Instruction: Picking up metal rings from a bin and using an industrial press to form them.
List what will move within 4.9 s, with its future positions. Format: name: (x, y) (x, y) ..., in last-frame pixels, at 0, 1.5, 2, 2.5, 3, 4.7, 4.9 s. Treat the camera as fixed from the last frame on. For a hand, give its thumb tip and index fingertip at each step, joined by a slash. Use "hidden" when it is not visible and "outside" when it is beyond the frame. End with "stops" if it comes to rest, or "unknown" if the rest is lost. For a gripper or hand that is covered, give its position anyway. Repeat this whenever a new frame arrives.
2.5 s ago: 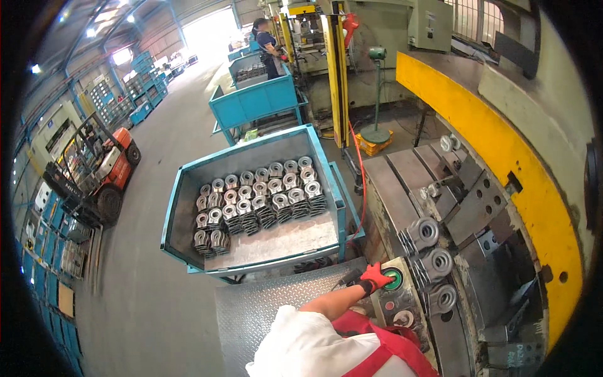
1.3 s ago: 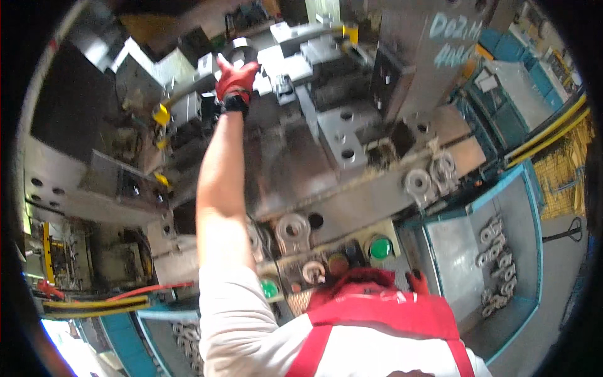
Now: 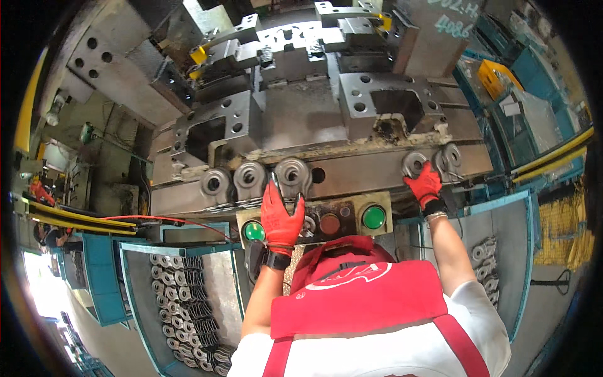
stamped metal ring: (416, 165) (296, 32) (292, 32) (287, 31) stops
left hand: (300, 199)/(269, 181) (227, 250)/(223, 252) (233, 260)/(228, 259) (235, 252)/(231, 250) (264, 236)/(241, 234) (268, 209)/(251, 214) (245, 209)/(233, 212)
right hand: (406, 180)/(428, 163) (287, 40)/(300, 33) (288, 44)/(304, 31) (270, 56)/(297, 33) (387, 204)/(402, 194) (292, 196)/(295, 180) (302, 192)/(306, 177)

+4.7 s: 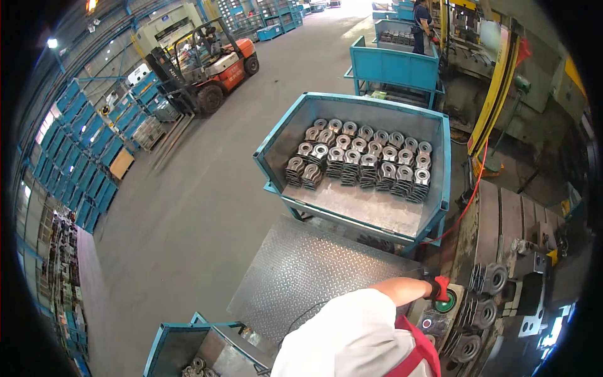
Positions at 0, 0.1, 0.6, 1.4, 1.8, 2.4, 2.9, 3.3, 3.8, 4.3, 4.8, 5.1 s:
stamped metal ring: hidden hidden hidden hidden (520, 315) (488, 310) stops
left hand: (445, 305)/(446, 285) (461, 294)/(462, 278) unknown
right hand: (444, 329)/(452, 333) (441, 338)/(448, 343) outside outside outside outside outside unknown

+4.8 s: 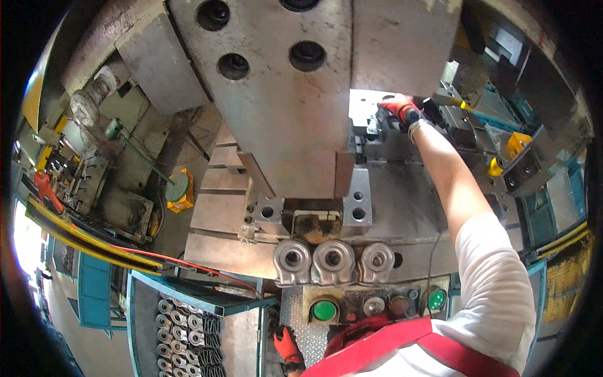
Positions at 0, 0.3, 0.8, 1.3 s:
left hand: (284, 329)/(281, 326) (280, 332)/(278, 330) (313, 311)/(293, 303) (310, 308)/(289, 301)
right hand: (379, 99)/(392, 100) (372, 108)/(394, 94) (441, 273)/(453, 255) (422, 302)/(438, 291)

